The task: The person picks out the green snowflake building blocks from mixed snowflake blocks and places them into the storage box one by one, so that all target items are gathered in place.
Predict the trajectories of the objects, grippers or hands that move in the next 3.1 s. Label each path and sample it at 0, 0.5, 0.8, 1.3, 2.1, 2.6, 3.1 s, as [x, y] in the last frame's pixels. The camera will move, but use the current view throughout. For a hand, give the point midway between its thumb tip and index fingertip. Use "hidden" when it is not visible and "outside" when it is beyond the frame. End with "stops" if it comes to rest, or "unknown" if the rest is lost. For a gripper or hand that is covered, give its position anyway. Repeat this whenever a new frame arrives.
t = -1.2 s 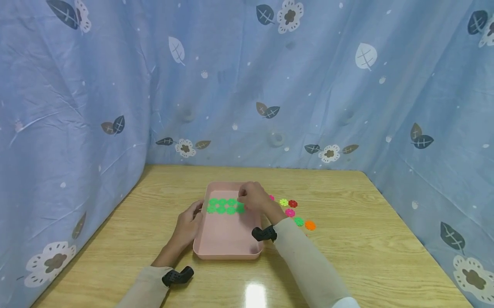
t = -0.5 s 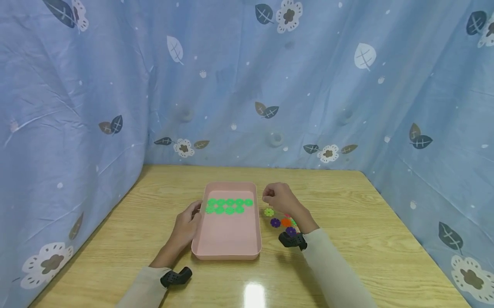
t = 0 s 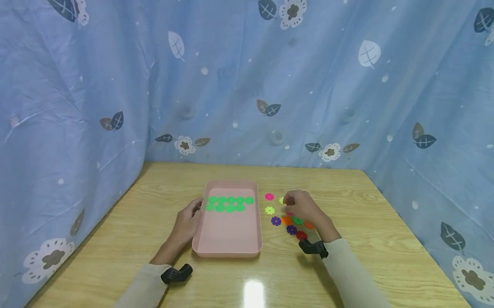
green snowflake block: [298, 221] [297, 218] [298, 218] [291, 207] [258, 201] [250, 203] [248, 209]
right hand: [286, 209] [297, 221] [298, 222] [288, 213] [259, 198] [250, 199] [249, 205]

